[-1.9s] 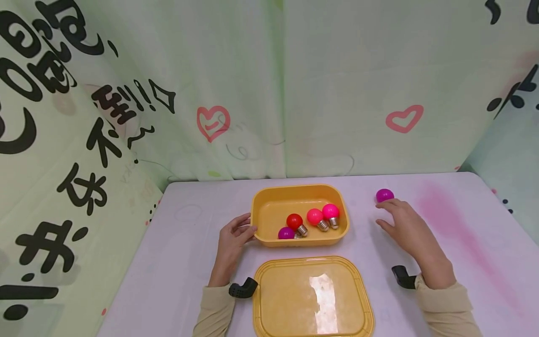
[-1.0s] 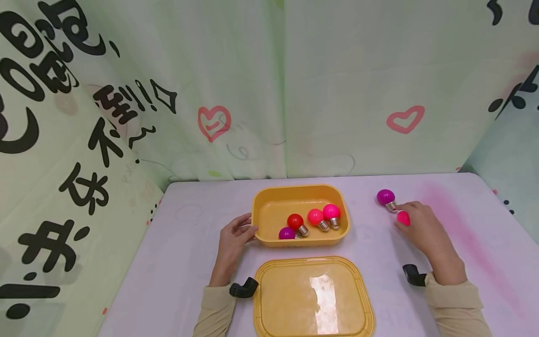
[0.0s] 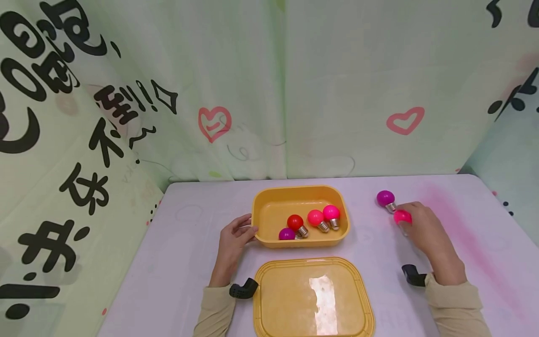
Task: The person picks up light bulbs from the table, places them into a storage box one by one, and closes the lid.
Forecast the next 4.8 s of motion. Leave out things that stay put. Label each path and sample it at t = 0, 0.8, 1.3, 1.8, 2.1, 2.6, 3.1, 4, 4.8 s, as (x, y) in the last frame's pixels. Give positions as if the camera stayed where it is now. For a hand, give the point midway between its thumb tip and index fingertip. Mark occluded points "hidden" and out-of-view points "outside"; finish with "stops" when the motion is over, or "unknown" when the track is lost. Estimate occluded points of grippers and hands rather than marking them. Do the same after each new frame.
pink light bulb: (403, 217) (380, 213) (365, 211) (347, 213) (340, 213) (327, 219) (318, 221) (310, 223) (312, 224)
right hand: (401, 218) (380, 215) (366, 215) (347, 215) (342, 214) (329, 219) (321, 223) (313, 224) (316, 220)

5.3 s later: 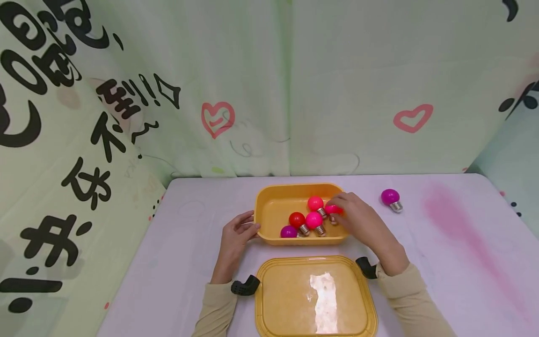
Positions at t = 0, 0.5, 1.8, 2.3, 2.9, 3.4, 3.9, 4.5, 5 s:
purple light bulb: (392, 199) (392, 199) (389, 198) (390, 198) (389, 200) (378, 200) (361, 197) (337, 196) (319, 198)
right hand: (337, 211) (359, 205) (389, 196) (392, 198) (387, 201) (376, 200) (359, 197) (339, 197) (321, 199)

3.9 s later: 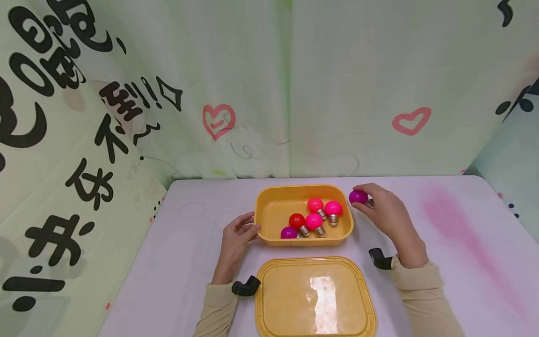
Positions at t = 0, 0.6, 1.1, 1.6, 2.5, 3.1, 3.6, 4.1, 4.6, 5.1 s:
purple light bulb: (360, 198) (337, 197) (318, 198) (305, 200) (299, 204) stops
left hand: (265, 218) (266, 217) (265, 217) (266, 217) (266, 217) (265, 217) (265, 217) (265, 217) (263, 222) (261, 231)
right hand: (358, 198) (338, 198) (321, 200) (307, 201) (302, 204) (300, 204) (300, 204) (302, 205) (314, 208) (327, 220)

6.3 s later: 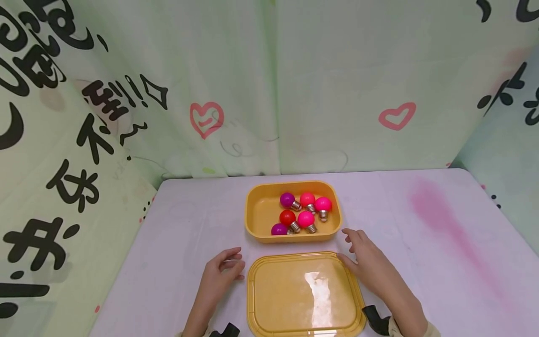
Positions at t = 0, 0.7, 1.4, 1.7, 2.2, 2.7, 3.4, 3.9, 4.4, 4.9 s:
yellow plastic box lid: (305, 294) (305, 294) (305, 293) (305, 293) (305, 293) (305, 292) (302, 286) (299, 275) (295, 260) (291, 242)
left hand: (251, 252) (255, 263) (260, 272) (258, 275) (258, 278) (257, 276) (254, 268) (250, 257) (247, 244) (240, 229)
right hand: (345, 243) (349, 262) (351, 267) (351, 267) (351, 266) (353, 265) (352, 257) (351, 247) (349, 234) (350, 218)

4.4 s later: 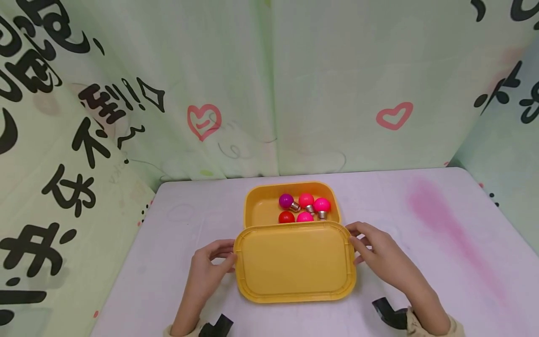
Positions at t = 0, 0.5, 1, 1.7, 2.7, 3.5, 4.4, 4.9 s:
yellow plastic box lid: (295, 261) (290, 244) (289, 229) (286, 217) (291, 214) (291, 213) (289, 211) (289, 209)
left hand: (246, 246) (239, 231) (234, 219) (228, 210) (235, 214) (244, 221) (248, 213) (249, 211)
right hand: (349, 235) (349, 219) (352, 207) (353, 201) (351, 201) (347, 199) (343, 203) (340, 200)

